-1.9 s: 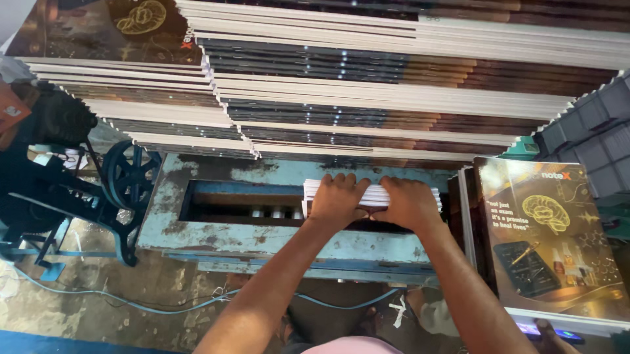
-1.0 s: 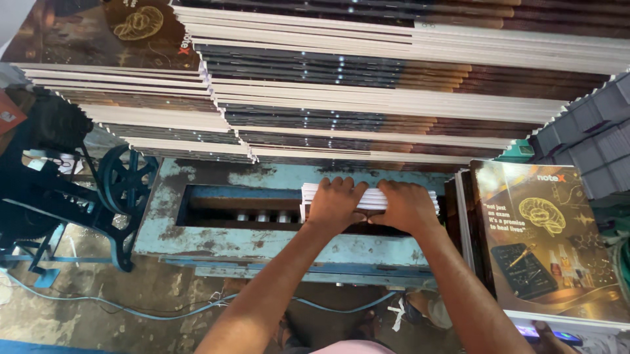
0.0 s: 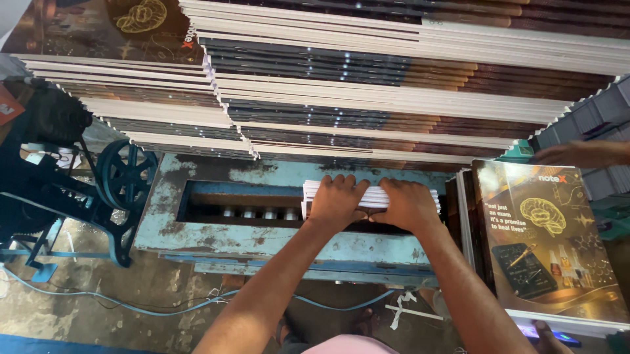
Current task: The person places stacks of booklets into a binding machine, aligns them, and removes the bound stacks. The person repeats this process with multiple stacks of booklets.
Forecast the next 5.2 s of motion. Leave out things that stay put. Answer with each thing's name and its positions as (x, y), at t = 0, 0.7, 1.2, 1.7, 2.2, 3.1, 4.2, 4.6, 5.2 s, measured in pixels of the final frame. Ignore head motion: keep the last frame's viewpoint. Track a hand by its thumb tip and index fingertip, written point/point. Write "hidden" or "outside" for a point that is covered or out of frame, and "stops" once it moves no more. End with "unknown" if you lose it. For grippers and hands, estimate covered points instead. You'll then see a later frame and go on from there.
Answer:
stack of brown noteX booklets: (372, 199) (371, 199) (371, 200) (371, 200) (371, 200) (371, 199) (371, 197) (349, 172) (268, 183)
left hand: (362, 217)/(362, 185) (361, 217)/(361, 185) (361, 217)/(360, 185) (362, 217)/(362, 185) (361, 217)/(361, 186) (362, 216)/(362, 183) (368, 213)/(362, 189) (331, 201)/(304, 167) (248, 208)/(266, 187)
right hand: (372, 220)/(386, 192) (371, 220)/(386, 193) (370, 220)/(385, 193) (373, 220)/(385, 192) (372, 219)/(386, 192) (372, 218)/(383, 187) (376, 216)/(390, 167) (399, 209)/(466, 176) (304, 243)/(324, 216)

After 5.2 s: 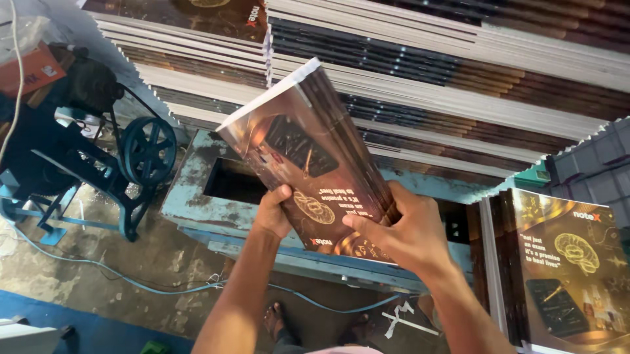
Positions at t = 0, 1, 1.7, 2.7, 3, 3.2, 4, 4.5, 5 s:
stack of brown noteX booklets: (313, 165) (339, 175) (498, 248) (523, 251) (516, 249) (516, 245) (495, 223) stops
stack of brown noteX booklets: (179, 18) (179, 18) (179, 18) (179, 18) (179, 18) (179, 18) (165, 7) (163, 2) (149, 4)
left hand: (287, 188)/(302, 172) (313, 190)/(314, 176) (478, 235)/(470, 237) (495, 237)/(463, 231) (462, 204)/(443, 213) (370, 167)/(372, 166) (96, 34)/(120, 40) (81, 15)/(106, 23) (88, 27)/outside
right hand: (350, 222)/(368, 201) (380, 213)/(385, 192) (532, 274)/(523, 263) (548, 272)/(537, 273) (555, 265)/(547, 264) (559, 242)/(582, 242) (187, 90)/(156, 15) (197, 70)/(164, 4) (183, 39)/outside

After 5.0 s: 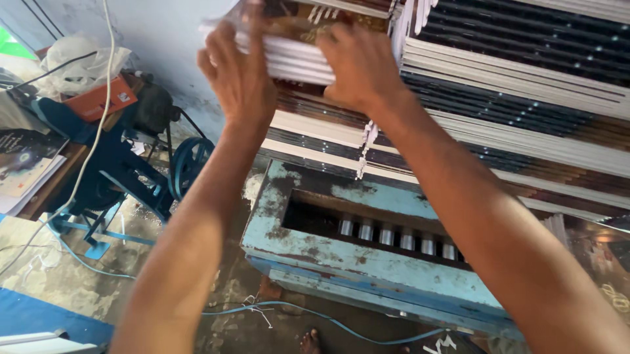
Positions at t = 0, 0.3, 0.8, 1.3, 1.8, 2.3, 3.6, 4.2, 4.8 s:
stack of brown noteX booklets: (293, 49) (284, 58) (286, 83) (311, 127) (423, 189) (479, 228) (475, 230) (473, 230) (449, 228)
left hand: (245, 68)/outside (267, 67)/(263, 7) (282, 92)/(278, 77) (332, 134)/(344, 126) (441, 211)/(436, 184) (487, 247)/(478, 218) (472, 238)/(469, 217) (479, 243)/(475, 214) (452, 243)/(452, 210)
right hand: (334, 84)/(324, 41) (325, 94)/(318, 55) (343, 120)/(341, 52) (417, 155)/(400, 99) (492, 230)/(487, 175) (524, 256)/(516, 212) (538, 264)/(569, 208) (535, 275)/(554, 262) (505, 268)/(509, 235)

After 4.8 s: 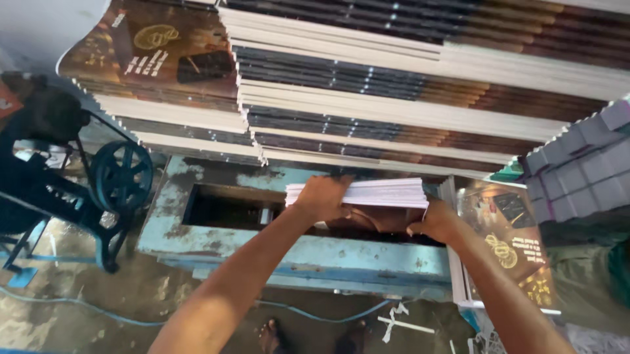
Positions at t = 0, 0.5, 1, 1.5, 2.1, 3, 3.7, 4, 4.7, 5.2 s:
stack of brown noteX booklets: (358, 202) (368, 198) (367, 213) (349, 206) (349, 203) (379, 208) (375, 210) (384, 213) (258, 203) (243, 204)
left hand: (350, 218)/(347, 185) (354, 206)/(353, 183) (366, 227)/(358, 204) (346, 225)/(341, 185) (327, 220)/(324, 186) (381, 226)/(364, 200) (374, 221)/(372, 181) (382, 226)/(373, 205) (262, 219)/(246, 195) (244, 219)/(231, 195)
right hand: (407, 232)/(411, 199) (393, 212)/(395, 179) (391, 232)/(400, 201) (370, 224)/(377, 192) (370, 223)/(376, 187) (411, 228)/(403, 191) (404, 235)/(399, 184) (405, 229)/(407, 199) (286, 218)/(286, 193) (273, 217)/(271, 192)

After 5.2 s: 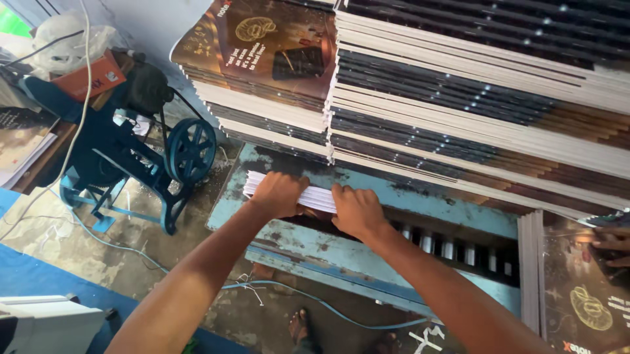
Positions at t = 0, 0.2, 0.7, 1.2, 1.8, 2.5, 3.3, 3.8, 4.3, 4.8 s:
stack of brown noteX booklets: (310, 198) (313, 196) (359, 218) (413, 233) (429, 228) (426, 231) (429, 230) stops
left hand: (309, 212)/(300, 187) (309, 211)/(302, 185) (351, 228)/(345, 205) (406, 245)/(401, 220) (417, 240)/(414, 218) (419, 242)/(413, 218) (412, 235)/(415, 218) (422, 241)/(417, 217) (420, 240)/(417, 217) (418, 237)/(416, 216)
right hand: (337, 216)/(340, 191) (338, 218)/(341, 193) (380, 238)/(386, 213) (433, 256)/(442, 231) (448, 254)/(457, 224) (396, 313)/(386, 310) (391, 305)/(380, 301) (433, 275)/(423, 267) (425, 246)/(442, 214) (424, 243)/(445, 222)

